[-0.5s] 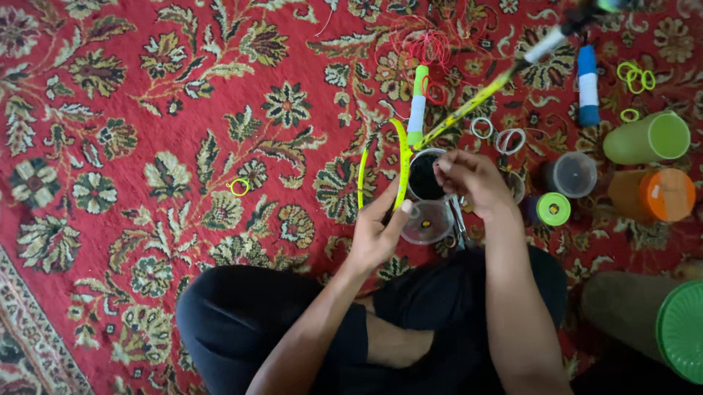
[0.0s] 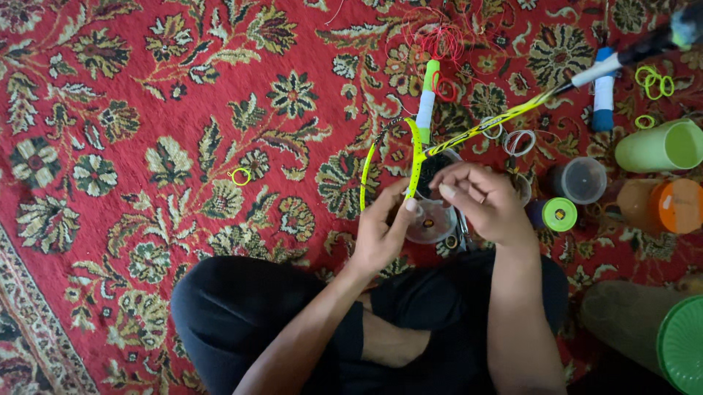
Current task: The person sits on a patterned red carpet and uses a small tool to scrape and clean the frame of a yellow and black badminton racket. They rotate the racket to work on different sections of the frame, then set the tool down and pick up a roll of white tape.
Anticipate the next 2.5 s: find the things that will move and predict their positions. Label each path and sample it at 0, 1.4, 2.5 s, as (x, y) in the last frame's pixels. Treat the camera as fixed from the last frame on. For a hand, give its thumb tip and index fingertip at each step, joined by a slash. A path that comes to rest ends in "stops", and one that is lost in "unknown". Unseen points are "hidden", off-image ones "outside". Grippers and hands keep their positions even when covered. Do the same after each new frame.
right hand: (443, 188)/(443, 192) (461, 157)/(458, 163) (449, 171)/(457, 169)

